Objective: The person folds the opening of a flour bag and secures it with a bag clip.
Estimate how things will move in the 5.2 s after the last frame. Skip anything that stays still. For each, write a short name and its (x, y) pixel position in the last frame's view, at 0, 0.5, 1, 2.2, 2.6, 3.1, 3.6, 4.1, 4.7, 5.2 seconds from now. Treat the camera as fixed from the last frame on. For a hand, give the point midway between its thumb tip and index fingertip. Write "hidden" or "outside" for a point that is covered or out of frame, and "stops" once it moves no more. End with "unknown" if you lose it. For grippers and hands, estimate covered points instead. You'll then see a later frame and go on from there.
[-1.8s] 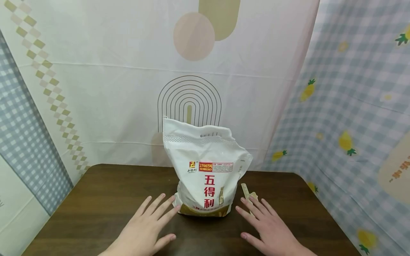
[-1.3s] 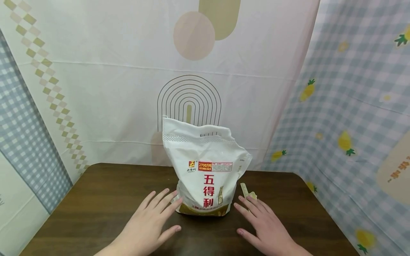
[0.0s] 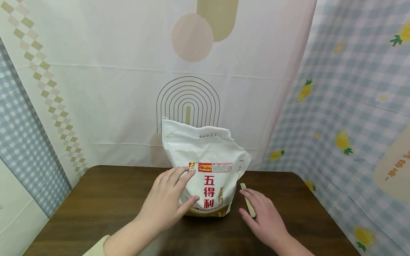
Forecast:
left hand: (198, 184) (203, 169) (204, 158) (216, 139) (219, 134) (219, 131) (223, 133) (226, 135) stops
right hand: (240, 199) (239, 191) (238, 185) (246, 177) (248, 175) (246, 170) (243, 165) (245, 162) (245, 169) (240, 173)

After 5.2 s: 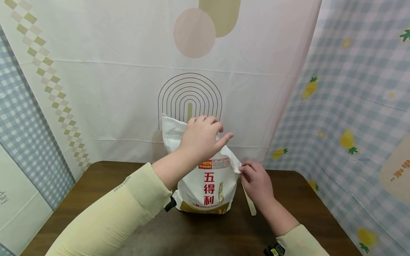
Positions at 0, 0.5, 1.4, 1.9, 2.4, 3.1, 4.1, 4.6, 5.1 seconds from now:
left hand: (227, 135) (222, 139) (214, 146) stops
right hand: (241, 171) (241, 174) (237, 163) (235, 167) (237, 167) (245, 171) (255, 194) stops

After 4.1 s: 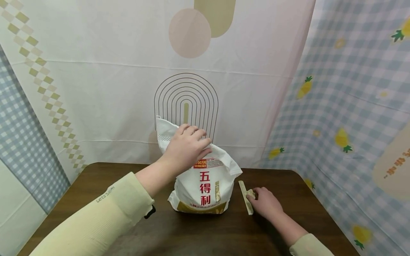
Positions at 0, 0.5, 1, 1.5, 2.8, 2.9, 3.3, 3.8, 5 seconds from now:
cream bag clip: (247, 197) (247, 197) (247, 197) (247, 196) (248, 193) (250, 191) (251, 182) (253, 171) (258, 154)
right hand: (252, 194) (253, 196) (253, 196) (253, 194) (254, 190) (255, 189) (257, 180) (259, 173) (264, 160)

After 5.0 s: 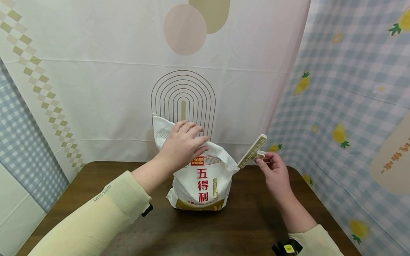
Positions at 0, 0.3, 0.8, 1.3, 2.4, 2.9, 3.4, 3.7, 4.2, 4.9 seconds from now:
cream bag clip: (253, 151) (251, 153) (243, 153) (235, 153) (225, 156) (223, 156) stops
right hand: (261, 157) (258, 159) (250, 158) (243, 158) (234, 161) (231, 161) (229, 158) stops

